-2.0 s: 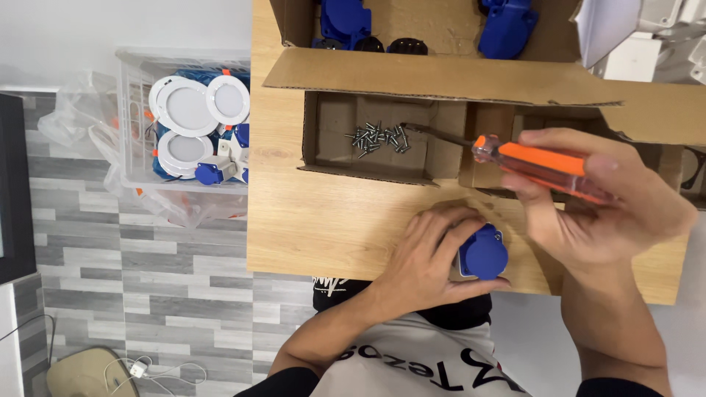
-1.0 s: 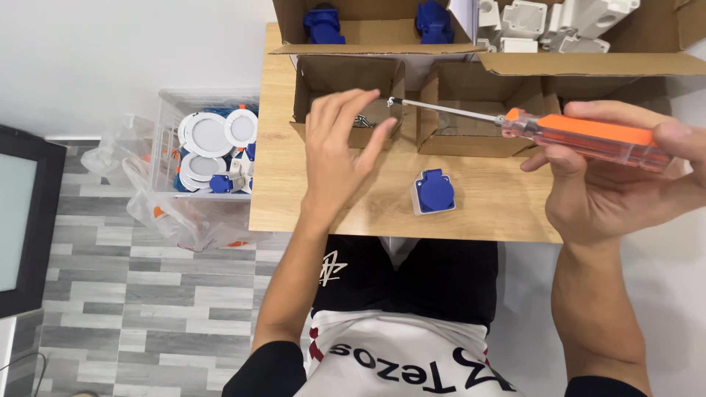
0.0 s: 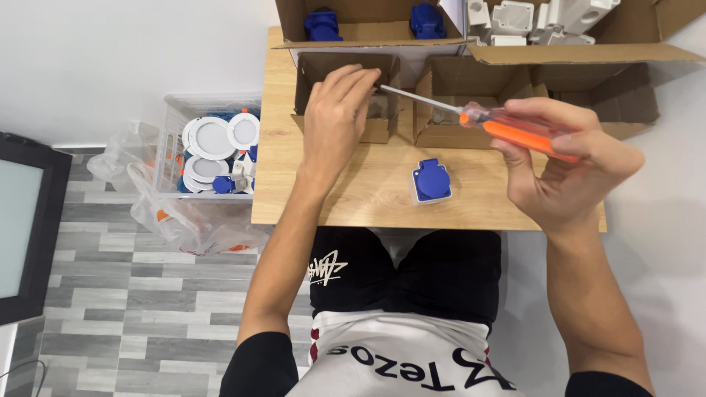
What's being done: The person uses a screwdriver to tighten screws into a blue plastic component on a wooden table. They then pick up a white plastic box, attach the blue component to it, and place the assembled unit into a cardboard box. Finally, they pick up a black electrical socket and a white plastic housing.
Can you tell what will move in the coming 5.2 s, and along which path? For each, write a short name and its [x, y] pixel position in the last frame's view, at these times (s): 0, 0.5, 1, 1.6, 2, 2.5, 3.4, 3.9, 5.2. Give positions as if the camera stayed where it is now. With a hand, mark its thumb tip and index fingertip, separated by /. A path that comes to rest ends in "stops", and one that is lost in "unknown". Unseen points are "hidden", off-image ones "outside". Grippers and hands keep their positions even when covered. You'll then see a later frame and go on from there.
orange-handled screwdriver: [494, 124] [580, 157] [547, 161] [520, 155] [533, 153] [523, 147] [511, 155] [511, 155] [512, 162]
white socket box with blue lid: [431, 182] [431, 182] [432, 190] [431, 193] [431, 196] [431, 200] stops
small silver screw: [399, 114] [426, 147] [455, 182] [455, 182] [455, 182] [461, 179] stops
left hand: [370, 95]/[379, 80] [420, 156]/[427, 138] [422, 210]/[454, 179] [431, 217]/[449, 182] [445, 227]/[448, 184] [451, 236]/[453, 193] stops
right hand: [505, 140]/[567, 150] [602, 161]/[590, 138] [546, 177]/[627, 116] [508, 170]/[568, 107] [479, 158]/[555, 113] [513, 163]/[530, 101] [520, 170]/[507, 118] [458, 157]/[510, 118] [530, 175]/[507, 134]

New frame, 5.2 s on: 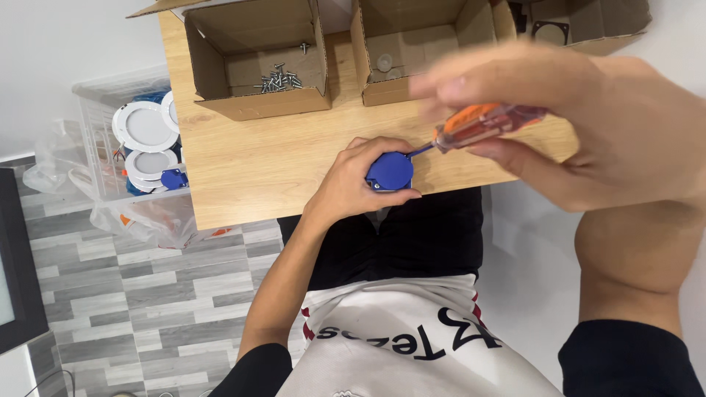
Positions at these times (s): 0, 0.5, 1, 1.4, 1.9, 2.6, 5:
orange-handled screwdriver: [466, 128] [467, 120] [466, 132] [469, 110] [465, 126] [458, 120] [442, 57]
left hand: [420, 204]/[411, 157] [421, 203]/[411, 156] [422, 204]/[412, 158] [421, 204]/[410, 157] [421, 204]/[412, 157] [421, 205]/[410, 159] [415, 179]/[389, 144]
right hand: [492, 139]/[452, 92] [411, 135]/[465, 70] [490, 141]/[458, 95] [414, 124]/[463, 52] [462, 142]/[457, 86] [406, 132]/[438, 70] [442, 68]/[483, 42]

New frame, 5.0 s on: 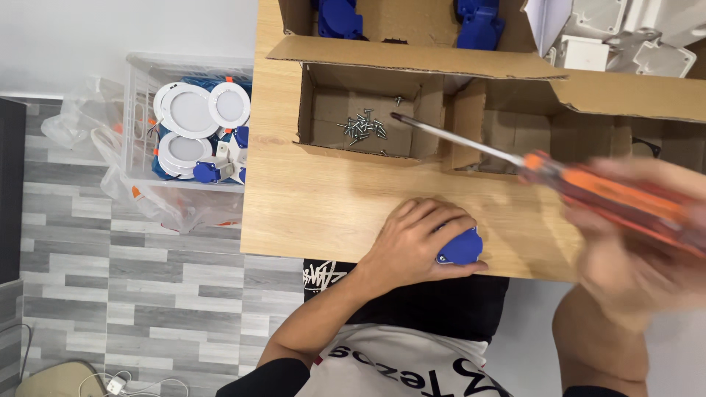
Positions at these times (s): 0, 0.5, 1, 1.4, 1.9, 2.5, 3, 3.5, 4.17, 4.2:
orange-handled screwdriver: [574, 183] [458, 128] [518, 155] [641, 283] [594, 326] [562, 328] [551, 342] [638, 373] [653, 333] [644, 326]
white socket box with blue lid: [460, 246] [460, 244] [460, 245] [457, 250] [457, 250] [457, 250] [457, 250] [457, 250] [451, 269] [451, 269]
small silver screw: hidden [364, 110] [379, 118] [437, 197] [420, 253] [408, 273] [408, 298] [480, 344] [509, 326] [506, 321]
left hand: [490, 272]/[471, 229] [490, 269]/[473, 227] [491, 280]/[475, 230] [447, 256]/[428, 224] [428, 267]/[425, 247] [406, 278]/[409, 272] [401, 301]/[410, 297] [450, 300]/[474, 288] [469, 300]/[471, 251] [468, 300]/[471, 251]
right hand: [571, 194]/[628, 188] [456, 142]/[497, 151] [519, 171]/[603, 183] [647, 310]/outside [608, 354]/[679, 365] [576, 353]/[636, 358] [576, 370]/[615, 376] outside/[650, 360] [667, 339]/outside [658, 332]/outside

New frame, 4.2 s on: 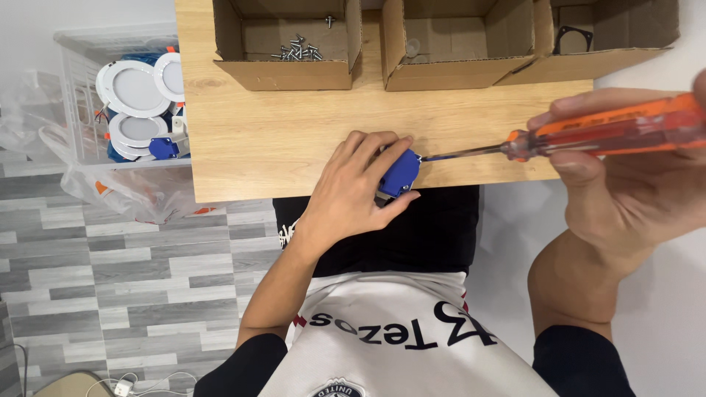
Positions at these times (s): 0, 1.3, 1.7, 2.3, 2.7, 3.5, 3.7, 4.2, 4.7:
orange-handled screwdriver: [552, 139] [524, 116] [524, 123] [513, 128] [523, 136] [509, 155] [513, 136] [496, 143] [502, 145]
small silver screw: [420, 158] [435, 160] stops
left hand: [420, 200]/[413, 146] [429, 203]/[424, 162] stops
right hand: [569, 149]/[671, 103] [518, 137]/[545, 43] [476, 143]/[555, 59] [484, 130]/[523, 69] [508, 167]/[540, 102] [527, 154]/[496, 129] [490, 168]/[534, 93] [420, 134]/[508, 99] [499, 173]/[496, 123]

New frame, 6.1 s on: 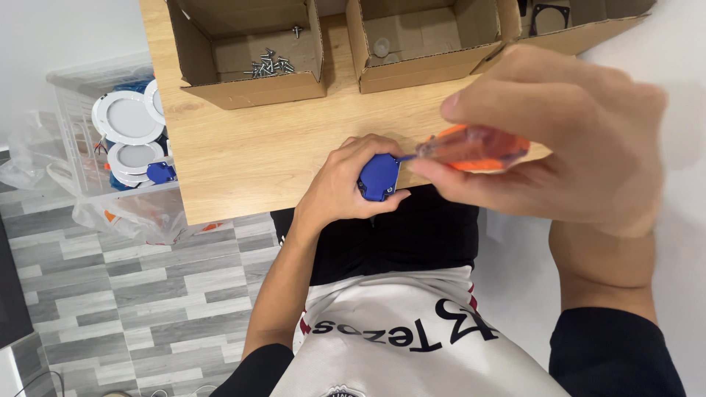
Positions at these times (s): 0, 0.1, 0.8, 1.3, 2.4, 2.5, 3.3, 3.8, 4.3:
small silver screw: [397, 160] [398, 160] [398, 160] [399, 158] [401, 160] [402, 159] [408, 165] [410, 174] hidden
right hand: [418, 161]/[462, 137] [414, 139]/[461, 127] [473, 161]/[447, 121] [418, 156]/[448, 85] [403, 191]/[453, 116] [443, 179]/[437, 112] [433, 185]/[440, 106] [421, 173]/[455, 106] [411, 141]/[445, 93]

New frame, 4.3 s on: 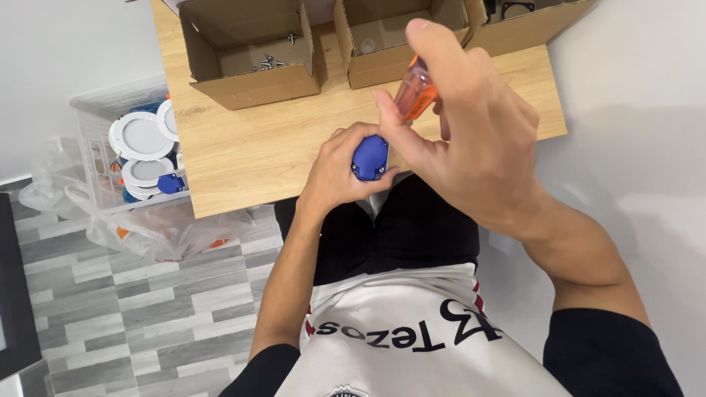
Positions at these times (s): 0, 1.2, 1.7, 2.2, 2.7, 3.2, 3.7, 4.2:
orange-handled screwdriver: [413, 97] [492, 71] [427, 97] [401, 90] [383, 54] stops
white socket box with blue lid: [370, 159] [360, 156] [367, 41] outside outside outside outside outside
left hand: [398, 179]/[385, 142] [388, 181]/[367, 140] [378, 104]/[363, 11] outside outside outside outside outside
right hand: [389, 98]/[411, 45] [500, 65]/[548, 52] [440, 111]/[455, 91] [412, 103]/[414, 81] outside outside outside outside

